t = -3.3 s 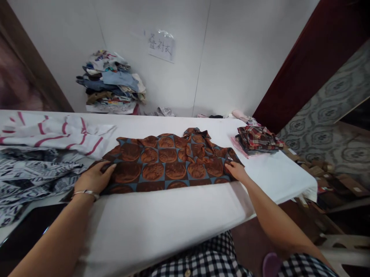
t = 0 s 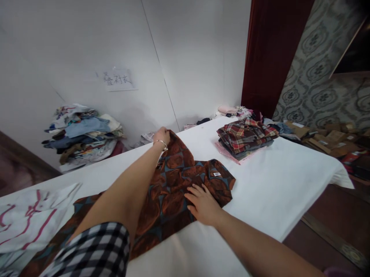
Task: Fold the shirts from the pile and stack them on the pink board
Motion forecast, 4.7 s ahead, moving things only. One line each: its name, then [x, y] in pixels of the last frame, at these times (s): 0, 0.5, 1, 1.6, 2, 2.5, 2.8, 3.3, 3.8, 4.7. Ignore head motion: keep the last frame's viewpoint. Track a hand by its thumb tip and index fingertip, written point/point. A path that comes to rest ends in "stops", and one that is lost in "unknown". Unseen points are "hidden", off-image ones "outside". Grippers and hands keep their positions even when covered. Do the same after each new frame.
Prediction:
brown and teal patterned shirt: [156, 204] [135, 217] [130, 224] [123, 227] [117, 229] [131, 220] [129, 217] [128, 245] [126, 251] [143, 233]
right hand: [189, 207]/[183, 196] [190, 203]/[188, 189] [191, 200]/[191, 188] [202, 192]/[202, 190] [206, 193]/[204, 187] [217, 211]/[207, 201] [220, 197]/[211, 197] [237, 219]/[226, 218] [200, 201]/[192, 197] [170, 166]/[168, 162]

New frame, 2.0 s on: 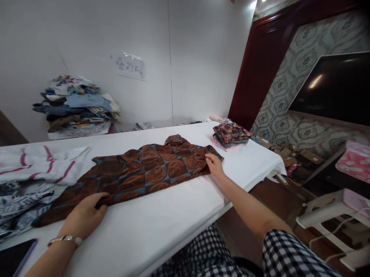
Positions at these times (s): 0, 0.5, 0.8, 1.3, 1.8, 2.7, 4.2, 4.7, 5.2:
brown and teal patterned shirt: [145, 171] [150, 171] [149, 168] [149, 184] [152, 183] [152, 188] [157, 180] [150, 177] [153, 183]
left hand: [105, 205]/[110, 197] [101, 204]/[109, 197] [102, 197]/[107, 196] [92, 235]/[108, 226] [153, 199]/[152, 186] [152, 192]/[151, 179] [126, 159]/[124, 157] [111, 154]/[110, 154] [114, 193]/[118, 191]
right hand: [206, 159]/[204, 157] [209, 174]/[203, 169] [212, 166]/[206, 167] [222, 177]/[215, 178] [203, 161]/[197, 160] [174, 146]/[172, 143] [211, 89]/[208, 90] [224, 87]/[220, 89] [263, 133]/[255, 128]

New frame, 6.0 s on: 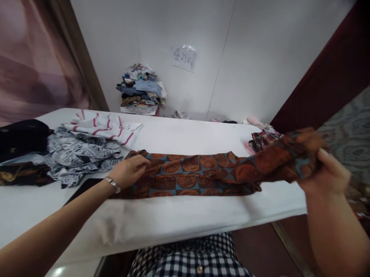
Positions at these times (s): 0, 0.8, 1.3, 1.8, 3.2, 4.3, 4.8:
left hand: [146, 167]/[150, 165] [185, 165]/[187, 153] unknown
right hand: [317, 149]/[308, 156] [229, 162]/[218, 158] [239, 162]/[235, 162] [233, 150]/[233, 151] [216, 173]/[212, 172] [226, 158]/[226, 156] [234, 158]/[235, 160]

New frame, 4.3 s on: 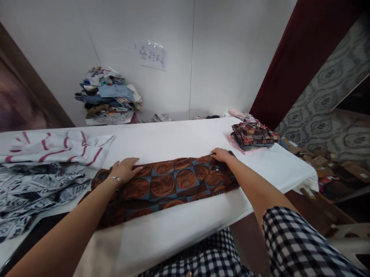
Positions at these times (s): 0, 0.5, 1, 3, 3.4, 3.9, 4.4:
brown and teal patterned shirt: [165, 185] [162, 185] [164, 182] [200, 177] [209, 177] stops
left hand: [140, 167]/[137, 160] [138, 167]/[135, 168] [158, 183]/[159, 172] [126, 174]/[118, 171] [187, 182]/[180, 175] [149, 186]/[139, 185] [152, 184]/[148, 190]
right hand: [211, 155]/[211, 153] [219, 154]/[220, 155] [198, 167]/[197, 158] [174, 192]/[169, 183] [187, 165]/[183, 162] [177, 189]/[170, 173] [190, 167]/[186, 167]

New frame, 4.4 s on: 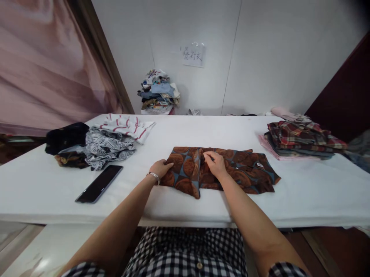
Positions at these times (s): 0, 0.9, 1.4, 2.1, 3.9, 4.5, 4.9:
brown and teal patterned shirt: [223, 169] [186, 167] [181, 166] [184, 168] [194, 164] [204, 164] [201, 167]
left hand: [173, 163]/[169, 167] [148, 160]/[149, 164] stops
right hand: [206, 155]/[203, 155] [190, 163]/[186, 161] [171, 179]/[176, 180] [191, 153]/[189, 153] [187, 162]/[185, 158] [196, 158]/[197, 153] [196, 159]/[196, 156]

